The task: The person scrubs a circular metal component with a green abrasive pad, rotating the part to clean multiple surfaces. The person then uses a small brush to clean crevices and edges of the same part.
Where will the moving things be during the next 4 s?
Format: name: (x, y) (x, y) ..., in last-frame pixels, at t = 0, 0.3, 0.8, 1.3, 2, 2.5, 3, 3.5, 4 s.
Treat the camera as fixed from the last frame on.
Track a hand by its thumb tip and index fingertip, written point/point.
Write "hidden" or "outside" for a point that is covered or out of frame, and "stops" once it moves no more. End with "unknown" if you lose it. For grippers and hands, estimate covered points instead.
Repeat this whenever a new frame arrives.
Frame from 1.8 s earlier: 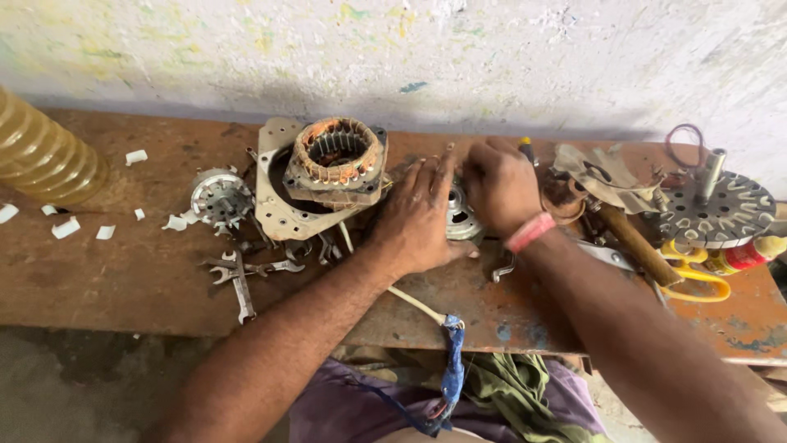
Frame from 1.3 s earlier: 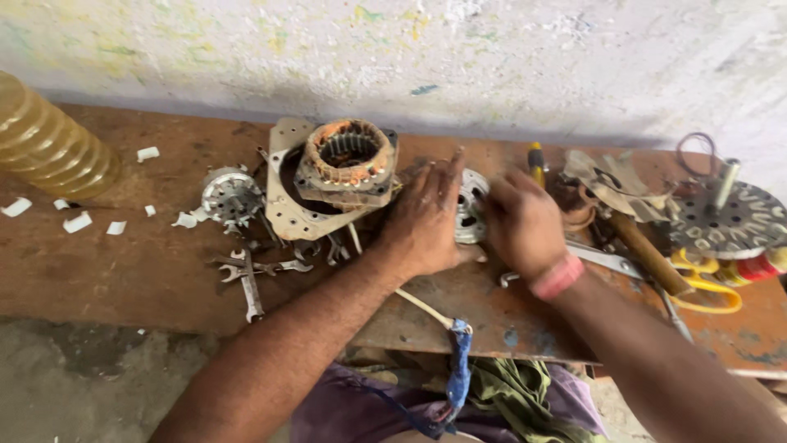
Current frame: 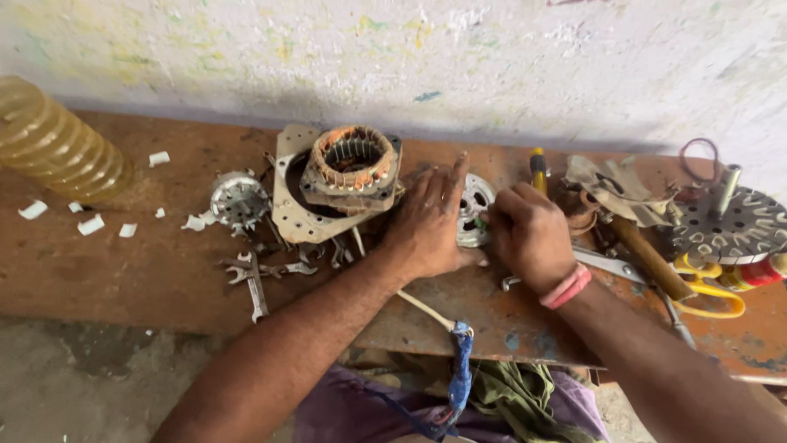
round silver metal motor cover: (471, 212) (473, 220) (487, 201) (484, 196) (485, 206) (476, 199) stops
green and brown abrasive pad: (483, 218) (475, 180) (570, 157) (523, 172) (555, 164) (507, 155) (505, 155) (512, 163) (516, 163)
left hand: (477, 262)/(459, 156) (488, 267)/(461, 155) (482, 260)/(507, 181) (482, 252)/(506, 174) (491, 213)/(467, 170) (489, 203)/(460, 161) (485, 207)/(452, 157) (493, 220)/(467, 162) (492, 224)/(469, 168)
right hand: (487, 207)/(492, 207) (481, 160)/(484, 157) (586, 137)/(589, 147) (530, 156)/(529, 167) (555, 153)/(550, 158) (516, 191)/(524, 166) (524, 173)/(526, 151) (523, 172)/(519, 169) (511, 173)/(505, 165)

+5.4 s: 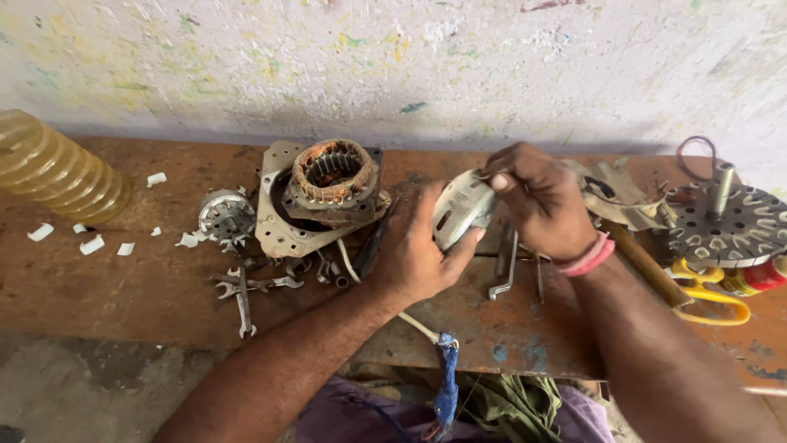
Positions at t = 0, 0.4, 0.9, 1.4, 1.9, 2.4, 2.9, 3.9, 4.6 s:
round silver metal motor cover: (462, 209) (461, 208) (448, 207) (439, 190) (445, 204) (442, 207) (444, 210) (441, 202) (440, 196)
green and brown abrasive pad: (486, 174) (485, 172) (458, 194) (429, 217) (475, 167) (449, 184) (445, 204) (433, 208) (428, 216)
left hand: (473, 234)/(451, 183) (470, 231)/(447, 179) (460, 230)/(443, 177) (456, 221)/(433, 173) (456, 216)/(429, 175) (461, 228)/(441, 184) (462, 230)/(437, 174) (459, 228)/(436, 173) (452, 238)/(434, 178)
right hand: (481, 182)/(471, 186) (484, 175)/(474, 180) (489, 213)/(468, 206) (460, 212)/(456, 209) (477, 176)/(470, 177) (469, 197)/(460, 198) (462, 213)/(457, 205) (464, 208)/(459, 204) (473, 204)/(452, 214)

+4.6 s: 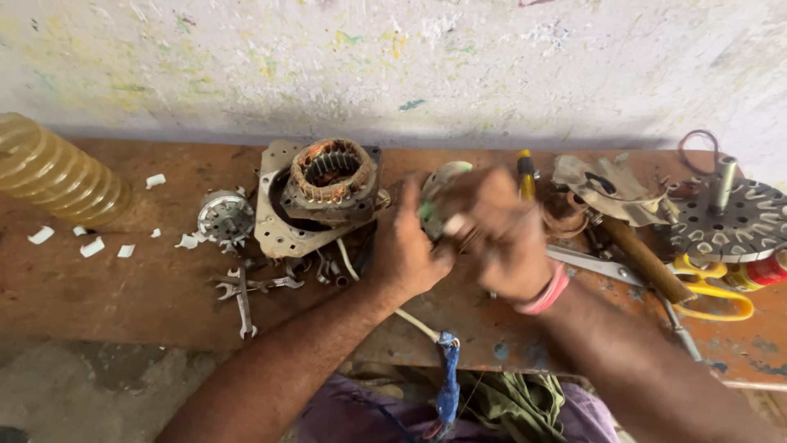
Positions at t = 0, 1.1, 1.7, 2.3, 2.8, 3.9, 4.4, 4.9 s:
round silver metal motor cover: (440, 194) (446, 205) (448, 207) (433, 201) (471, 217) (457, 189) (451, 193) (456, 187)
green and brown abrasive pad: (428, 214) hidden (476, 172) (423, 209) (562, 154) (494, 157) (488, 163) (453, 190)
left hand: (453, 236)/(434, 177) (462, 225)/(439, 180) (463, 225)/(434, 179) (452, 230)/(433, 174) (477, 248)/(464, 201) (473, 220)/(446, 186) (465, 221)/(459, 195) (466, 231)/(459, 200)
right hand: (472, 202)/(452, 212) (470, 188)/(466, 191) (471, 184)/(466, 184) (453, 212)/(451, 206) (579, 137)/(565, 158) (505, 159)/(500, 162) (496, 179)/(491, 173) (444, 222)/(443, 217)

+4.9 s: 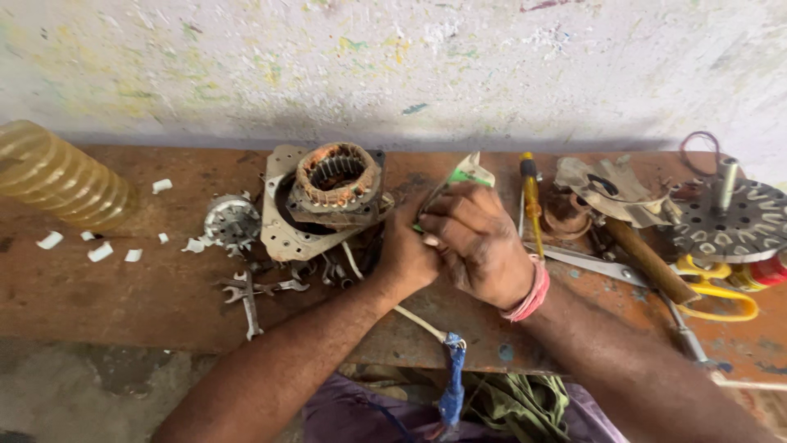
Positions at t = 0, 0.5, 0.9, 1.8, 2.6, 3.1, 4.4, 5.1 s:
round silver metal motor cover: (453, 185) (445, 199) (441, 197) (447, 206) (465, 177) (447, 205) (445, 199) (438, 189)
green and brown abrasive pad: (449, 187) (470, 163) (458, 169) hidden (460, 179) hidden (477, 166) (475, 163)
left hand: (464, 228)/(455, 197) (453, 233)/(453, 196) (465, 229)/(458, 194) (460, 235)/(457, 202) (461, 231)/(457, 198) (460, 236)/(456, 198) (454, 225)/(454, 195) (442, 217)/(448, 181)
right hand: (441, 219)/(440, 214) (468, 187)/(463, 185) (467, 212)/(440, 215) (490, 188)/(458, 194) (449, 219)/(449, 214) (480, 195)/(467, 192) (466, 191)/(465, 189) (465, 192)/(467, 200)

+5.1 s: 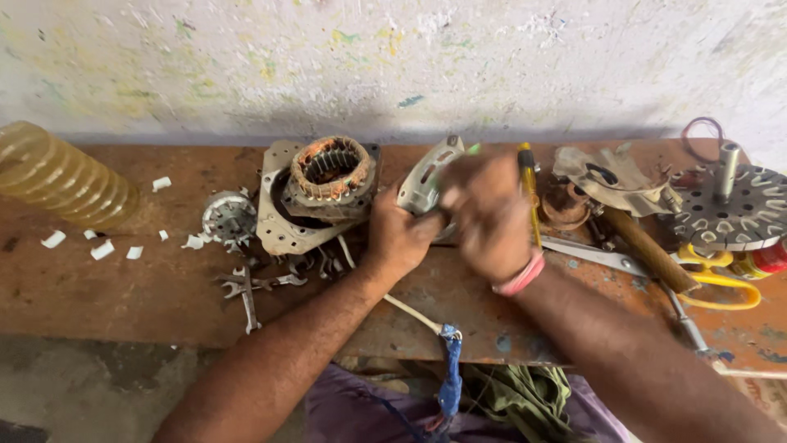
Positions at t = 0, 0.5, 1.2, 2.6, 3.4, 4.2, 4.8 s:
round silver metal motor cover: (433, 182) (441, 177) (431, 185) (438, 192) (443, 190) (475, 205) (466, 195)
green and brown abrasive pad: (469, 155) (478, 143) (464, 151) (465, 161) (479, 160) (546, 145) (511, 150)
left hand: (438, 211)/(444, 174) (451, 212)/(444, 180) (439, 217)/(445, 186) (444, 223)/(439, 191) (451, 223)/(444, 190) (470, 243)/(475, 210) (472, 244)/(469, 193)
right hand: (458, 185)/(461, 193) (462, 162)/(461, 156) (443, 187)/(445, 184) (463, 172)/(461, 173) (468, 157)/(468, 163) (575, 124)/(555, 142) (530, 130)/(511, 150)

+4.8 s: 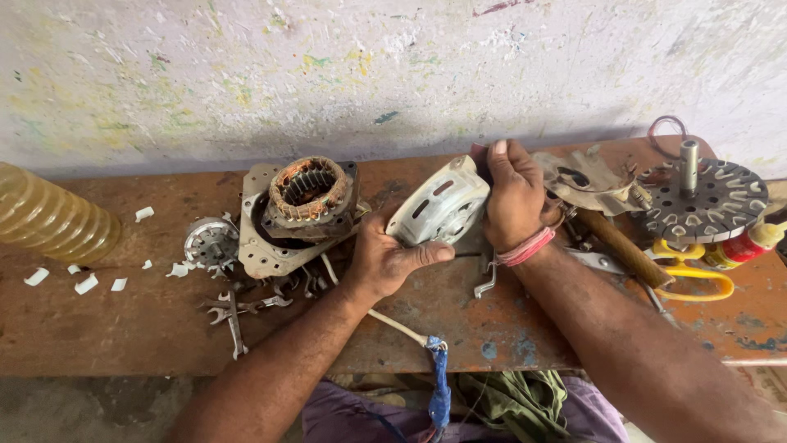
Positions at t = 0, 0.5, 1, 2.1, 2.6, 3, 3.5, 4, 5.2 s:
round silver metal motor cover: (439, 206) (438, 213) (418, 202) (427, 204) (413, 218) (419, 211) (413, 218) (413, 203) (417, 189)
green and brown abrasive pad: (481, 159) (471, 162) (441, 158) (445, 171) (422, 187) (433, 181) (422, 188) (417, 194) (419, 187)
left hand: (448, 253)/(442, 203) (439, 250)/(442, 208) (434, 233)/(427, 214) (432, 241)/(428, 214) (427, 246)/(423, 229) (431, 245)/(426, 223) (431, 247)/(425, 223) (434, 242)/(431, 218) (424, 228)/(426, 214)
right hand: (497, 139)/(481, 159) (484, 141)/(473, 161) (448, 163)/(446, 165) (436, 175)/(438, 180) (424, 193)/(424, 196) (432, 187)/(428, 189) (428, 199)/(431, 207) (427, 219)/(418, 210) (424, 211)/(427, 206)

